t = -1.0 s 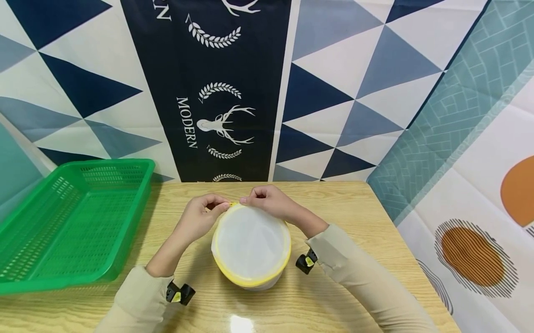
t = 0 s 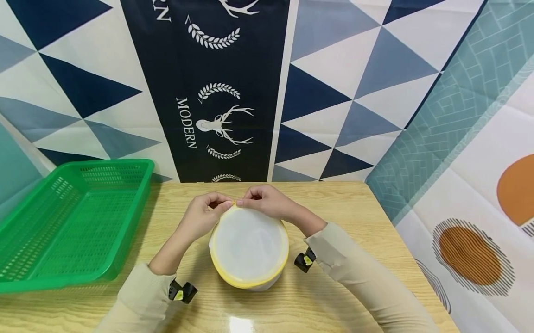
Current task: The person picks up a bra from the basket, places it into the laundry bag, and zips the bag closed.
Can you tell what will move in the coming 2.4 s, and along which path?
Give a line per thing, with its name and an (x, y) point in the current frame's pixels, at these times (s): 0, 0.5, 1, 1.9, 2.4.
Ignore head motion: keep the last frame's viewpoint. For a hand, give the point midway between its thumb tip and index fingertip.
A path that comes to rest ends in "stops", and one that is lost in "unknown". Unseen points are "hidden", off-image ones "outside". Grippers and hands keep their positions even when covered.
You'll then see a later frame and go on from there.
left hand: (240, 204) (238, 204) (236, 203) (238, 200) (234, 195)
right hand: (250, 207) (254, 203) (255, 201) (256, 199) (260, 197)

